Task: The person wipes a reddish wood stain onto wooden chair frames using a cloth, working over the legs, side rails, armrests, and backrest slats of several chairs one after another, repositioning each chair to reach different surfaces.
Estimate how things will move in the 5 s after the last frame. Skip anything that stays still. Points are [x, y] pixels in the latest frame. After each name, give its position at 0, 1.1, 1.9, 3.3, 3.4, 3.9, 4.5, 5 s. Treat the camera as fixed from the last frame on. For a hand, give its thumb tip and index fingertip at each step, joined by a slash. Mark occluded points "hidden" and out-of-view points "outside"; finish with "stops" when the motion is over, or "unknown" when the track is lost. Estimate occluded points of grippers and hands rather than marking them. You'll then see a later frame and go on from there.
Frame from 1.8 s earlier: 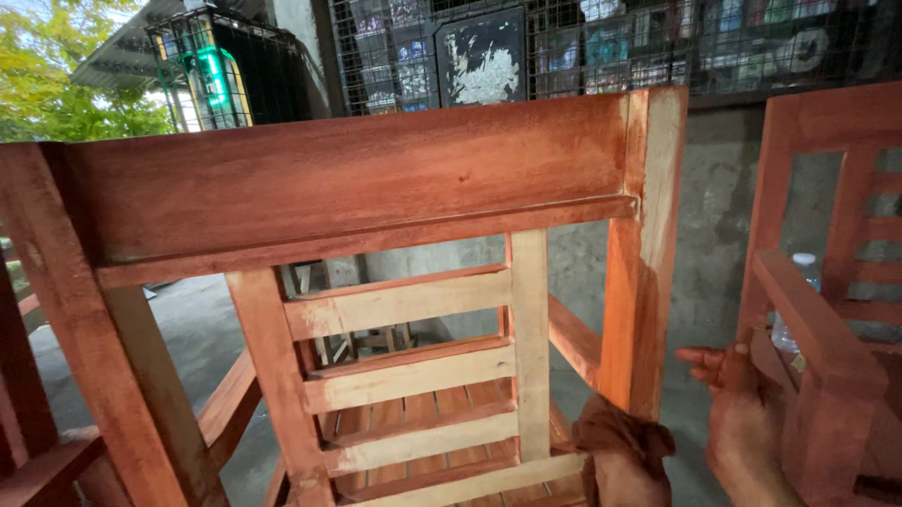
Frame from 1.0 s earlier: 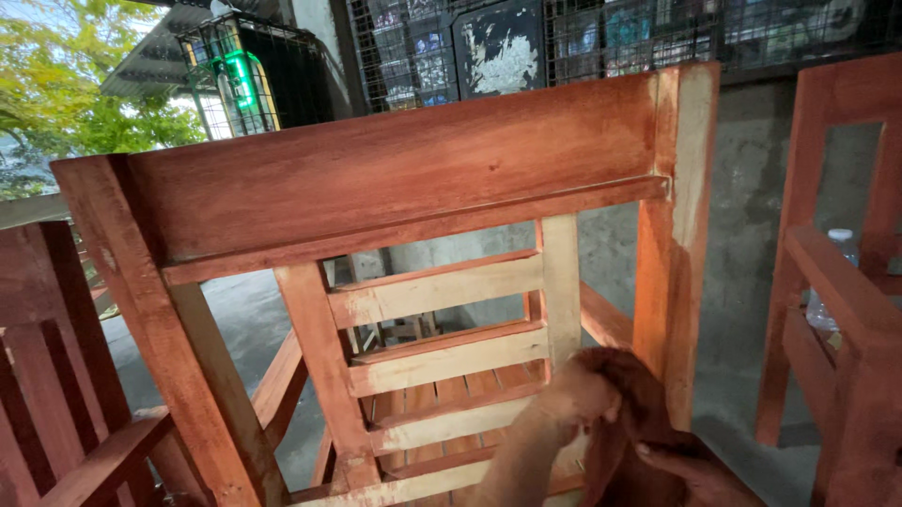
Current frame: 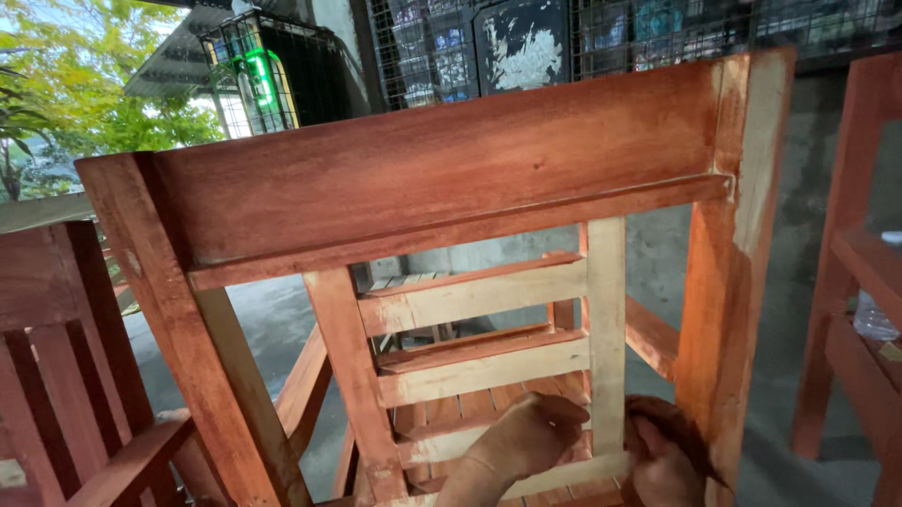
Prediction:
stain-soaked reddish-brown cloth: [665, 430] [644, 422] [564, 429] [566, 331] [533, 329] [462, 377] [565, 342] [589, 329]
left hand: [577, 429]/[584, 428] [551, 443]/[563, 434] [561, 396]/[566, 392] [573, 366]/[566, 329] [546, 369]/[543, 336] [467, 383]/[457, 353] [576, 376]/[588, 366] [617, 356]/[606, 327]
right hand: [631, 420]/[622, 398] [619, 403]/[631, 374] [592, 416]/[573, 376] [563, 463]/[554, 436] [535, 468]/[525, 440] [494, 481]/[485, 441] [568, 445]/[566, 423] [590, 444]/[583, 415]

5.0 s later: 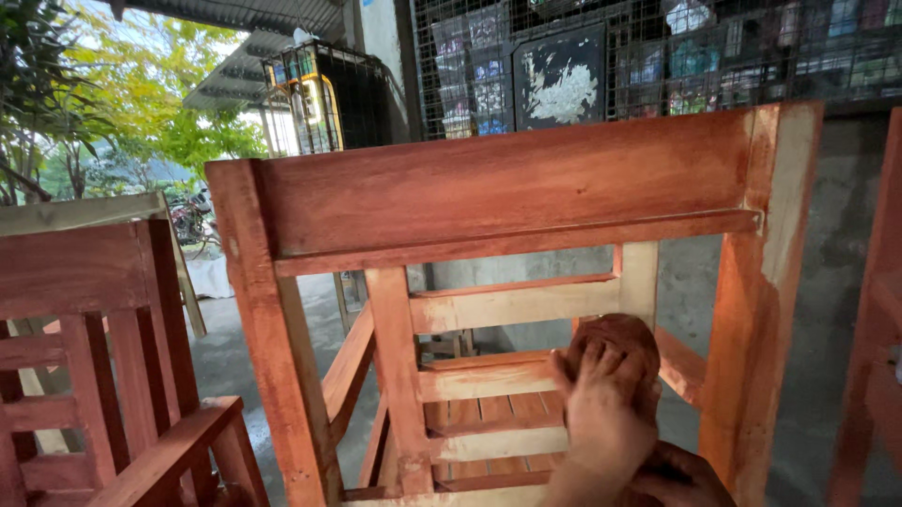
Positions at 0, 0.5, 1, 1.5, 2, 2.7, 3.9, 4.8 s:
stain-soaked reddish-brown cloth: [620, 352] [654, 451] [488, 389] [573, 394] [600, 390] [482, 398] [402, 312] [417, 306]
left hand: [648, 379]/[638, 349] [586, 395]/[608, 383] [492, 364]/[463, 316] [558, 306]/[546, 263] [600, 305]/[593, 271] [469, 310]/[463, 274] [435, 345]/[419, 303] [443, 346]/[428, 313]
right hand: [615, 468]/[609, 439] [677, 463]/[671, 436] [521, 479]/[513, 429] [582, 449]/[581, 400] [616, 448]/[609, 408] [512, 463]/[510, 411] [439, 480]/[431, 441] [473, 461]/[465, 423]

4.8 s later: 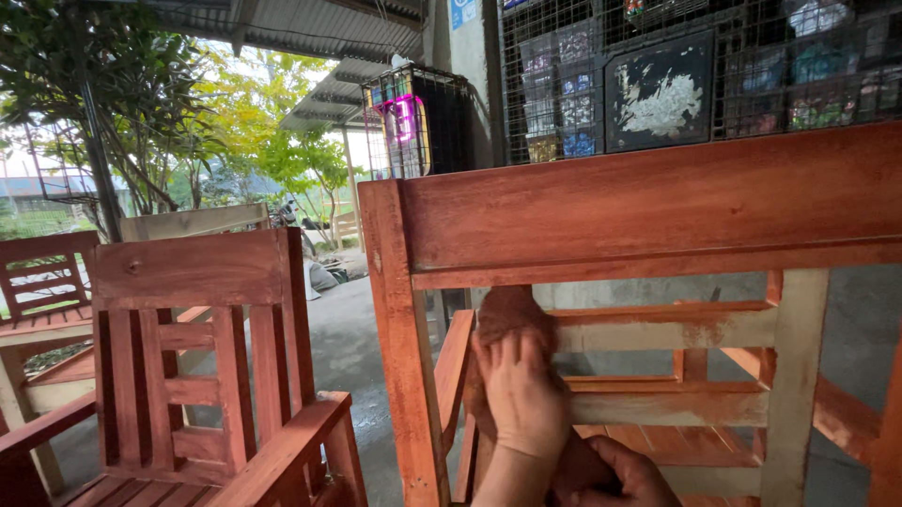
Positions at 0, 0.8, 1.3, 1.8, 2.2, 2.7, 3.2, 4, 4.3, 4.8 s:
stain-soaked reddish-brown cloth: [516, 324] [520, 479] [568, 432] outside [558, 476] [649, 357] [750, 350] [646, 439] [735, 447] [778, 482]
left hand: [547, 368]/[532, 332] [567, 461]/[542, 424] [558, 363]/[540, 340] [564, 463]/[548, 451] [548, 427]/[526, 411] [686, 393]/[667, 359] [774, 408]/[766, 353] [599, 377]/[580, 347] [689, 391]/[669, 352] [790, 399]/[783, 365]
right hand: [574, 494]/[562, 452] outside/[580, 502] [595, 494]/[584, 443] outside outside/[586, 482] outside/[675, 466] outside/[695, 466] [683, 472]/[676, 432] [766, 463]/[756, 431] [808, 479]/[792, 450]

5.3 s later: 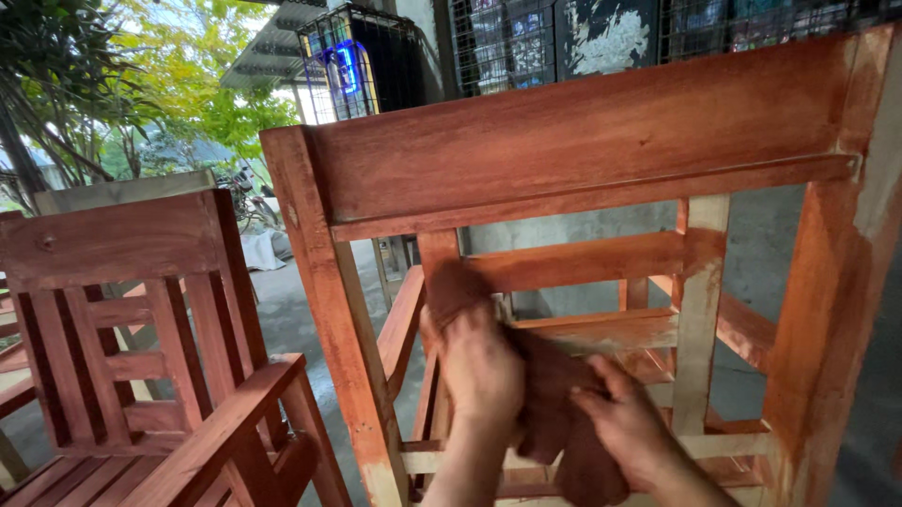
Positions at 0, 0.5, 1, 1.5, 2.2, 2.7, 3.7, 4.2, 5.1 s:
stain-soaked reddish-brown cloth: [547, 387] [601, 405] [684, 412] [550, 413] [670, 420] [676, 424] [664, 437] [573, 454] [635, 453]
left hand: [497, 336]/[482, 308] [563, 385]/[557, 357] [674, 399]/[672, 371] [515, 394]/[511, 374] [640, 392]/[634, 363] [659, 406]/[665, 380] [665, 446]/[655, 389] [554, 450]/[558, 425] [614, 446]/[603, 407]
right hand: [576, 387]/[579, 360] [626, 394]/[623, 371] [699, 395]/[692, 382] [572, 407]/[564, 385] [688, 398]/[679, 378] [689, 405]/[679, 388] [675, 422]/[666, 401] [585, 460]/[576, 443] [662, 446]/[662, 420]

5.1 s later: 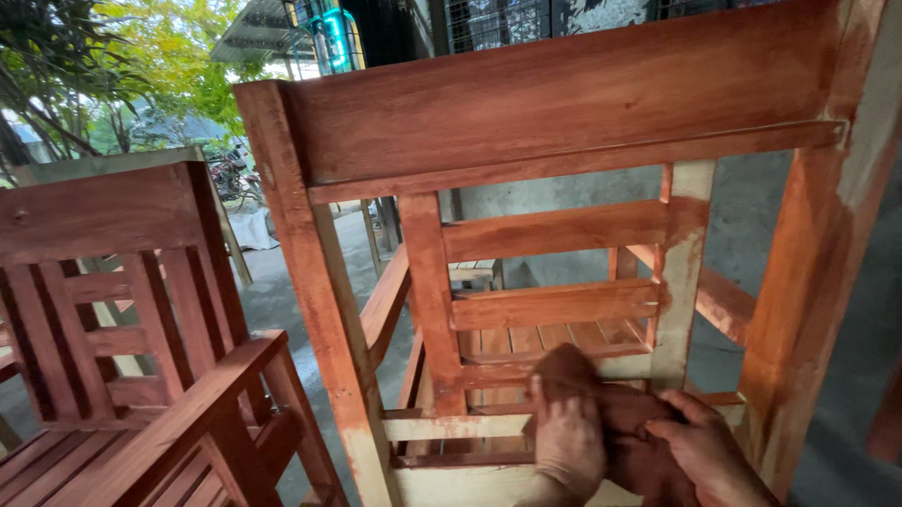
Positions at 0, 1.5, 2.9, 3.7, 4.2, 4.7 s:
stain-soaked reddish-brown cloth: [620, 422] [523, 425] [583, 430] [619, 423] [663, 423] [648, 431]
left hand: [600, 416]/[591, 379] [494, 415]/[480, 388] [567, 435]/[566, 406] [594, 405]/[590, 381] [656, 375]/[649, 353] [628, 389]/[636, 380]
right hand: [648, 416]/[649, 392] [538, 420]/[528, 398] [591, 423]/[587, 397] [628, 424]/[624, 397] [684, 418]/[677, 399] [669, 427]/[663, 398]

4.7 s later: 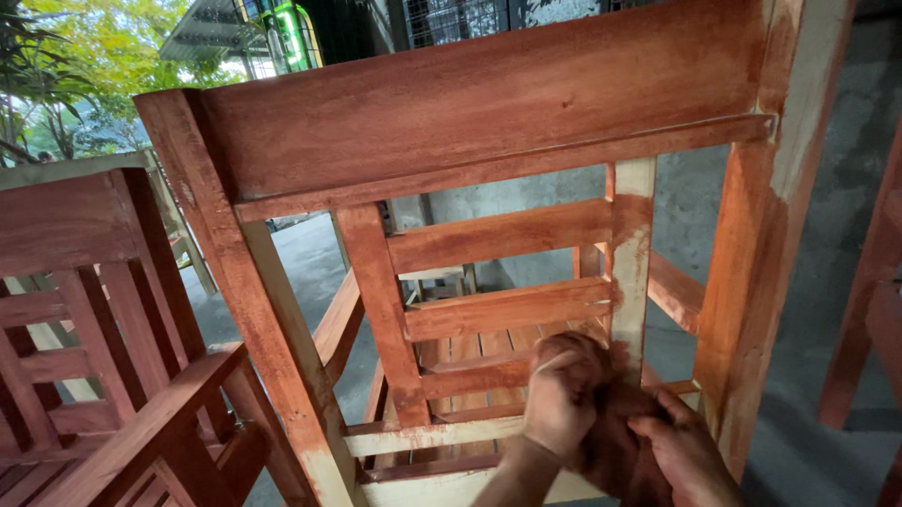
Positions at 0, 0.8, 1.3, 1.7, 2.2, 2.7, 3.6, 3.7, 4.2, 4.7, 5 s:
stain-soaked reddish-brown cloth: [613, 422] [611, 431] [524, 461] [536, 463] [640, 448] [645, 415] [636, 397] [637, 392] [655, 335] [670, 360] [659, 392]
left hand: [591, 383]/[599, 374] [605, 441]/[612, 409] [493, 423]/[467, 390] [504, 443]/[492, 414] [614, 414]/[612, 390] [645, 418]/[646, 378] [646, 423]/[654, 378] [650, 422]/[654, 384] [641, 250]/[640, 208] [647, 338]/[646, 297] [636, 399]/[632, 372]
right hand: [634, 417]/[628, 388] [610, 438]/[598, 412] [535, 464]/[522, 432] [554, 454]/[539, 422] [638, 431]/[632, 409] [654, 422]/[647, 401] [626, 438]/[616, 419] [628, 434]/[617, 416] [677, 349]/[669, 331] [683, 341]/[673, 326] [672, 391]/[660, 372]

